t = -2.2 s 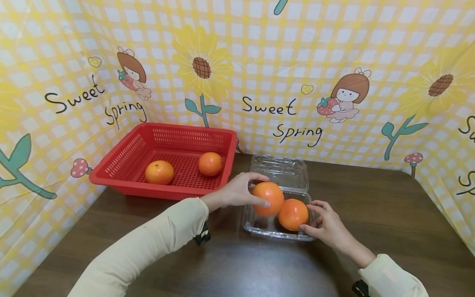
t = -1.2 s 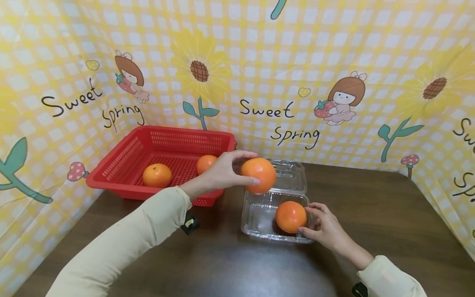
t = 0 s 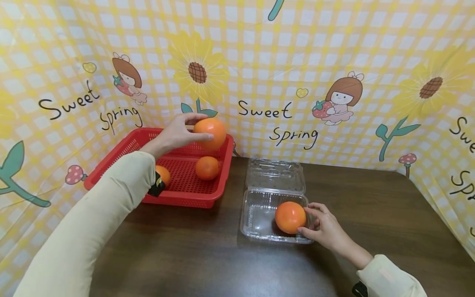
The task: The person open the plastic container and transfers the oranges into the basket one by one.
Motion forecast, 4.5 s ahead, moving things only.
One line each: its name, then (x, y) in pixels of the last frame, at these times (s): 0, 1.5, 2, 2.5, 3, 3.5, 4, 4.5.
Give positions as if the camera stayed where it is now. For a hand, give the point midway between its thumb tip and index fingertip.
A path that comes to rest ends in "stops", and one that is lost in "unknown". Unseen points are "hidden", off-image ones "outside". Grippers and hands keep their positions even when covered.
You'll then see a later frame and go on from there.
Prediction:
orange: (210, 134) (190, 139) (190, 143) (188, 146) (185, 150) (175, 160) stops
left hand: (203, 127) (185, 132) (184, 138) (183, 139) (182, 142) (183, 137) (188, 132) (211, 143)

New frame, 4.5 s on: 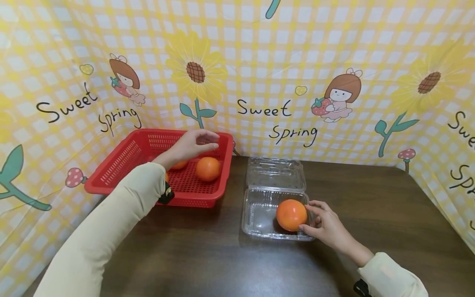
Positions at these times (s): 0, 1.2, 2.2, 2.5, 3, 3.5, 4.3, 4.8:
left hand: (210, 143) (254, 185) (271, 209) (274, 210) (276, 212) (277, 213) stops

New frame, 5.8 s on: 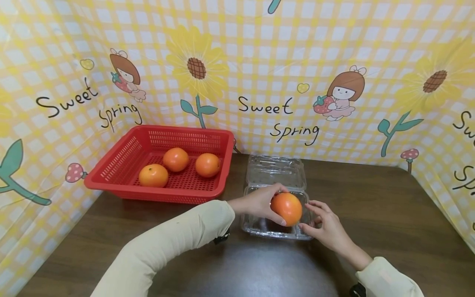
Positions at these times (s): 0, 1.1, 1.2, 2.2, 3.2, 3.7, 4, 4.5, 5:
orange: (286, 210) (285, 194) (283, 191) (256, 161) (230, 140) (217, 136) (212, 135) (201, 137) (191, 140)
left hand: (279, 207) (276, 191) (274, 188) (246, 158) (218, 138) (207, 133) (202, 132) (192, 135) (183, 137)

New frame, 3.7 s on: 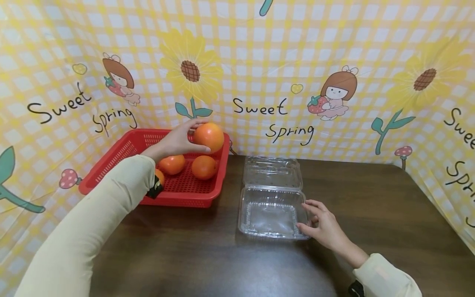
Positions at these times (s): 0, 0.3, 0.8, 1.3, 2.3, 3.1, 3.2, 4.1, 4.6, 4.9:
orange: (209, 138) (205, 137) (194, 139) (184, 142) (149, 162) stops
left hand: (202, 135) (197, 135) (187, 137) (178, 140) (177, 147) (184, 131) (185, 129) (217, 151) (226, 173) (227, 180)

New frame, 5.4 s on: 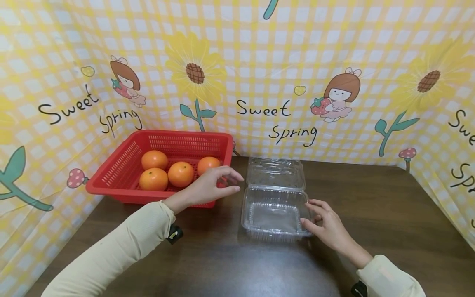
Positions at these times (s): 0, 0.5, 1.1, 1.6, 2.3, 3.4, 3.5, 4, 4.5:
clear plastic clamshell container: (276, 197) (276, 197) (276, 197) (276, 197) (276, 200) (272, 198) (271, 198) (270, 197) (263, 196)
left hand: (233, 185) (233, 187) (238, 196) (245, 208) (243, 203) (237, 202) (236, 202) (233, 200) (227, 202)
right hand: (294, 212) (295, 209) (295, 211) (296, 212) (295, 212) (292, 212) (291, 212) (289, 211) (281, 209)

